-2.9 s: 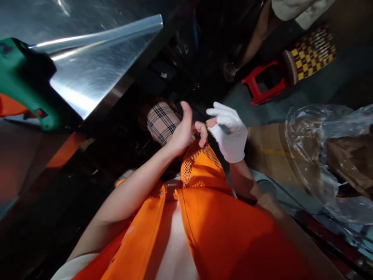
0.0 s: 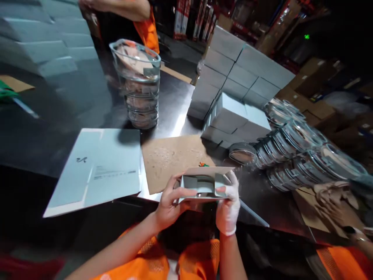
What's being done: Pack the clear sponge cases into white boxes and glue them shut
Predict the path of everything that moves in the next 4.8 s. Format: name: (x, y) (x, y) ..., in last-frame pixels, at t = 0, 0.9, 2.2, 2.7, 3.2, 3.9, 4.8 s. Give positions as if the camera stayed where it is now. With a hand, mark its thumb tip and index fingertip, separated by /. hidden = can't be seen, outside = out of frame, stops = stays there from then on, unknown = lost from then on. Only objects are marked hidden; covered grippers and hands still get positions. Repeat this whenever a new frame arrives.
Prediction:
green hot glue gun: (203, 165) (212, 180) hidden hidden (216, 177) (221, 179) (221, 179)
white cardboard box: (204, 185) (172, 217) (189, 228) (189, 224) (188, 220) (190, 224) (181, 210)
left hand: (186, 206)/(193, 192) (160, 204)/(158, 198) (191, 207)/(191, 202) (190, 207)/(188, 201) (182, 207)/(180, 200) (175, 196)/(168, 180) (162, 178)/(162, 181)

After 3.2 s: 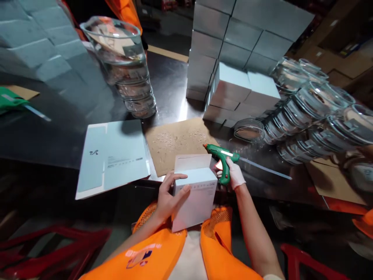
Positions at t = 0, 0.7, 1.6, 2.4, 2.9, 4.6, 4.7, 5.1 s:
green hot glue gun: (221, 157) (223, 157) (223, 157) (223, 157) (223, 157) (231, 163) stops
white cardboard box: (194, 196) (195, 198) (186, 187) (188, 103) (195, 102) stops
white cardboard box: (114, 156) (114, 156) (114, 156) (114, 156) (114, 156) (114, 156) (119, 150) (94, 145)
brown cardboard sheet: (180, 143) (180, 143) (180, 143) (180, 143) (179, 144) (187, 154) stops
left hand: (187, 185)/(185, 180) (178, 175)/(171, 162) (164, 160)/(167, 164) (138, 174)/(135, 162) (185, 174)/(187, 161) (117, 146)/(97, 143) (110, 146)/(89, 147) (61, 143)/(40, 140)
right hand: (227, 154)/(219, 165) (224, 183)/(207, 174) (224, 191)/(221, 184) (189, 116)/(190, 105) (200, 132)/(202, 134) (230, 174)/(233, 181) (235, 175)/(236, 181) (245, 184)/(246, 180)

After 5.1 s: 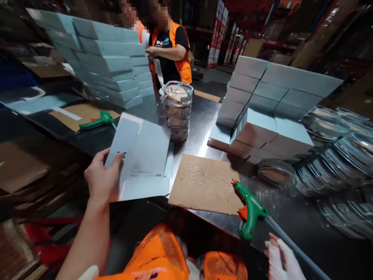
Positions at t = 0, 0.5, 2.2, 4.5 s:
white cardboard box: (140, 158) (192, 227) (208, 230) (208, 227)
left hand: (122, 152)/(112, 148) (173, 216)/(176, 216) (183, 241)/(193, 227) (201, 220)/(199, 211)
right hand: (267, 238)/(268, 233) (222, 223)/(220, 214) unknown

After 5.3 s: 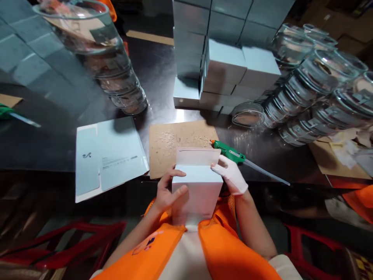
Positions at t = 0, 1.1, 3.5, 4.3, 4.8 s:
green hot glue gun: (229, 153) (229, 153) (229, 153) (232, 156) (228, 166)
white cardboard box: (196, 189) (177, 174) (196, 172) (185, 183) (197, 189)
left hand: (184, 185)/(182, 178) (139, 169)/(139, 165) (174, 188)/(168, 167) (175, 196)/(169, 182) (194, 179)/(191, 173)
right hand: (211, 164)/(210, 157) (220, 203)/(213, 193) (216, 161)/(217, 150) (231, 167)/(233, 167) unknown

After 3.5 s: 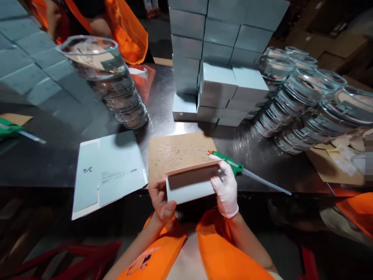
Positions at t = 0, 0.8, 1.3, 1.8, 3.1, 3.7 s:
green hot glue gun: (228, 163) (229, 166) (225, 176) (219, 191) (227, 163) (227, 163)
white cardboard box: (192, 184) (182, 195) (195, 201) (192, 202) (194, 210) (193, 205)
left hand: (171, 200)/(165, 179) (172, 210)/(166, 195) (192, 190)/(188, 184) (192, 192)/(188, 186) (179, 189)/(168, 173) (184, 188)/(182, 188)
right hand: (211, 172)/(213, 160) (229, 177)/(231, 176) unknown

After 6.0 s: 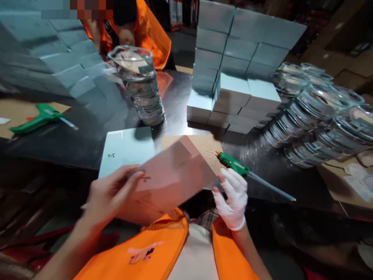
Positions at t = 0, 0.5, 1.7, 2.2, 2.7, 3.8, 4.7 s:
green hot glue gun: (233, 165) (233, 165) (233, 165) (233, 165) (233, 168) (220, 195) (233, 172)
white cardboard box: (166, 180) (173, 202) (204, 185) (212, 193) (197, 193) (205, 194) (198, 194)
left hand: (135, 179)/(137, 173) (156, 201)/(161, 197) (185, 204)/(180, 192) (190, 204)/(188, 184) (185, 199)/(183, 192) (201, 190)/(199, 183) (190, 188)/(187, 181)
right hand: (216, 189)/(217, 177) (202, 191)/(200, 184) (219, 206)/(231, 180) (225, 194)/(228, 187) (237, 180)/(240, 185) (211, 204)/(216, 204) (236, 171)/(231, 184)

